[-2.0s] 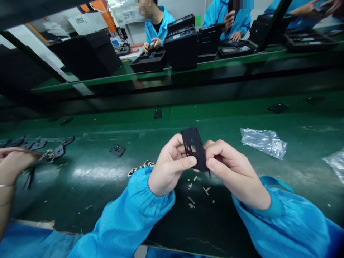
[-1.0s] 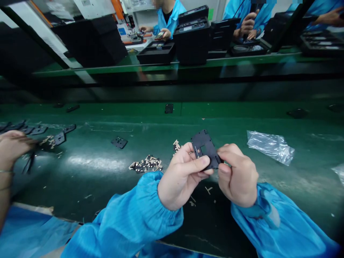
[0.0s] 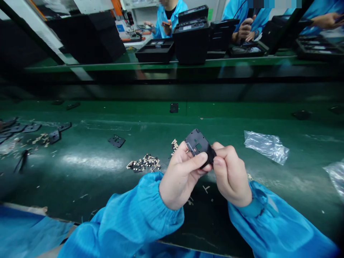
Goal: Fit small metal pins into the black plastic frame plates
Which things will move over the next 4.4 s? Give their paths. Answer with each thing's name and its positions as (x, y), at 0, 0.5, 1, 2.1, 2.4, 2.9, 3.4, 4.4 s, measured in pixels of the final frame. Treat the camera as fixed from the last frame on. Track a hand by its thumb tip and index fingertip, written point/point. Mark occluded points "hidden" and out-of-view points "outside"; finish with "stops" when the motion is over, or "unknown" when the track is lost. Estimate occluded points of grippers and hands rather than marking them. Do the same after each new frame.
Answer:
black plastic frame plate: (200, 148) (202, 146) (204, 129) (208, 113) stops
small dark metal pin: hidden hidden hidden hidden hidden (171, 161) (186, 155) (191, 173)
left hand: (210, 154)/(203, 148) (212, 160)/(199, 149) (202, 135)/(199, 130) (156, 175)/(159, 164) (155, 164)/(157, 165) (170, 162)/(170, 161) (184, 155)/(186, 155) (188, 175)/(189, 180)
right hand: (213, 157)/(212, 166) (225, 156)/(217, 169) (211, 138)/(214, 149) (192, 165)/(196, 165) (188, 173)/(192, 172) (177, 173)/(175, 168) (190, 159)/(189, 162) (195, 175)/(189, 176)

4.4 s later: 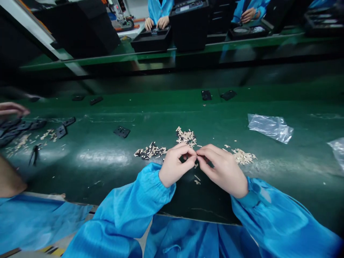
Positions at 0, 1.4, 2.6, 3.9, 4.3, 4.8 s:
black plastic frame plate: (121, 132) (121, 132) (121, 132) (121, 132) (126, 127) (190, 134)
left hand: (195, 157)/(195, 161) (196, 157)/(200, 160) (196, 156)/(200, 160) (151, 136)/(148, 128) (133, 129)/(125, 116) (188, 130)/(192, 136)
right hand: (201, 156)/(195, 157) (204, 157)/(201, 158) (202, 156)/(199, 156) (202, 152)/(205, 157) (200, 150)/(202, 156) (205, 156)/(204, 158)

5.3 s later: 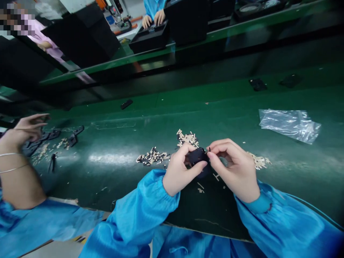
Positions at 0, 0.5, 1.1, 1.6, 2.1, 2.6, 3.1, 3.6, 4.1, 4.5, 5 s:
black plastic frame plate: (197, 157) (198, 164) (197, 164) (197, 164) (198, 165) stops
small dark metal pin: (207, 150) (207, 155) (208, 153) (207, 154) (207, 154) (208, 154) (209, 155) (208, 154) (209, 155) (207, 160) (207, 167)
left hand: (205, 163)/(198, 158) (205, 165)/(198, 168) (205, 165)/(201, 169) (205, 164)/(200, 171) (206, 166)/(201, 172) (208, 171)/(201, 170) (209, 170)/(200, 172) (208, 171)/(201, 171) (206, 173)/(199, 170) (205, 176)/(201, 170) (208, 178)/(201, 174)
right hand: (210, 154)/(212, 157) (210, 158)/(211, 162) (210, 156)/(210, 159) (210, 158)/(210, 161) (211, 159)/(211, 161) (212, 159)/(213, 163) (211, 160)/(214, 165) (210, 158)/(213, 163) (209, 159)/(214, 164) (211, 164)/(212, 167) (208, 169)/(213, 173)

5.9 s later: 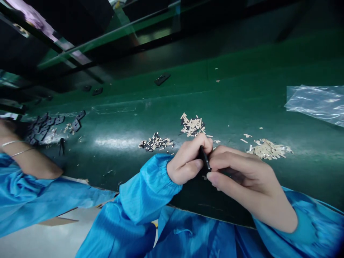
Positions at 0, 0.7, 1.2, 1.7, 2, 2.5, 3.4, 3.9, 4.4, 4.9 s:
black plastic frame plate: (205, 161) (200, 174) (202, 175) (183, 135) (178, 125) (183, 122) (187, 123) (188, 125) (189, 128) (190, 130)
left hand: (208, 165)/(202, 158) (201, 171)/(198, 169) (202, 172)/(202, 170) (182, 131)/(182, 129) (178, 123)/(180, 114) (183, 128)/(191, 129) (188, 129)/(195, 128) (194, 129)/(196, 132) (193, 131)/(197, 135) (194, 133)/(196, 137)
right hand: (209, 170)/(216, 183) (203, 184)/(210, 201) (203, 181)/(212, 192) (211, 131)/(212, 135) (207, 136)/(208, 133) (205, 131)/(204, 134) (203, 122)/(205, 123) (198, 124)/(201, 128) (199, 131)/(196, 133) (201, 132)/(196, 135)

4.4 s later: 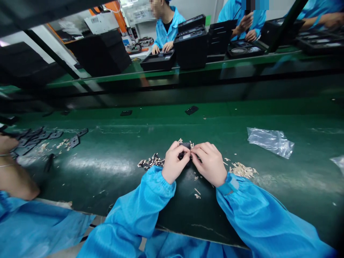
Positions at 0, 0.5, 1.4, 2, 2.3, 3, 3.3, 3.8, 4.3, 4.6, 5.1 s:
black plastic frame plate: (185, 150) (186, 152) (186, 153) (186, 153) (186, 154) (186, 153) (186, 153) (187, 155) (187, 155) (184, 153) (187, 163)
small metal pin with amber film: (191, 149) (192, 151) (192, 153) (192, 154) (192, 154) (192, 155) (192, 157) (193, 160) (192, 159) (190, 157) (193, 162)
left hand: (188, 153)/(190, 156) (189, 154)/(190, 158) (189, 153)/(191, 158) (189, 155)/(191, 159) (189, 155)/(191, 160) (188, 155)/(190, 160) (187, 157)/(189, 162) (189, 160)/(191, 163) (189, 159)/(191, 163) (185, 157)/(186, 162) (190, 160)/(190, 165)
right hand: (192, 153)/(190, 155) (194, 154)/(190, 156) (195, 155)/(191, 156) (196, 154)/(192, 158) (195, 154)/(192, 158) (196, 153)/(194, 158) (200, 154)/(203, 163) (197, 159)/(196, 163) (195, 159)/(193, 162) (203, 156)/(204, 165) (198, 163)/(194, 164)

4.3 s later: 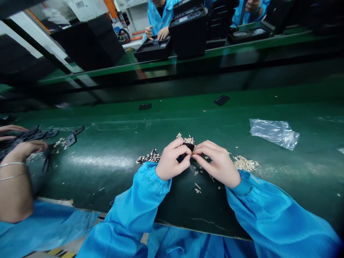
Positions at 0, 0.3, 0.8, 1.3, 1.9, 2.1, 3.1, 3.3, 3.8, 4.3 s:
black plastic frame plate: (186, 150) (183, 148) (186, 159) (186, 158) (187, 146) (188, 147) stops
small metal pin with amber film: (192, 155) (189, 153) (192, 157) (193, 157) (199, 151) (198, 154) stops
left hand: (188, 155)/(191, 159) (184, 152)/(185, 158) (189, 155)/(190, 161) (189, 156)/(189, 160) (190, 154)/(184, 131) (191, 158)/(183, 134) (192, 162)/(185, 140) stops
right hand: (195, 155)/(193, 157) (203, 151)/(204, 161) (198, 158)/(194, 159) (198, 159)/(194, 157) (203, 152)/(205, 155) (201, 154)/(204, 158) (200, 157)/(202, 162) stops

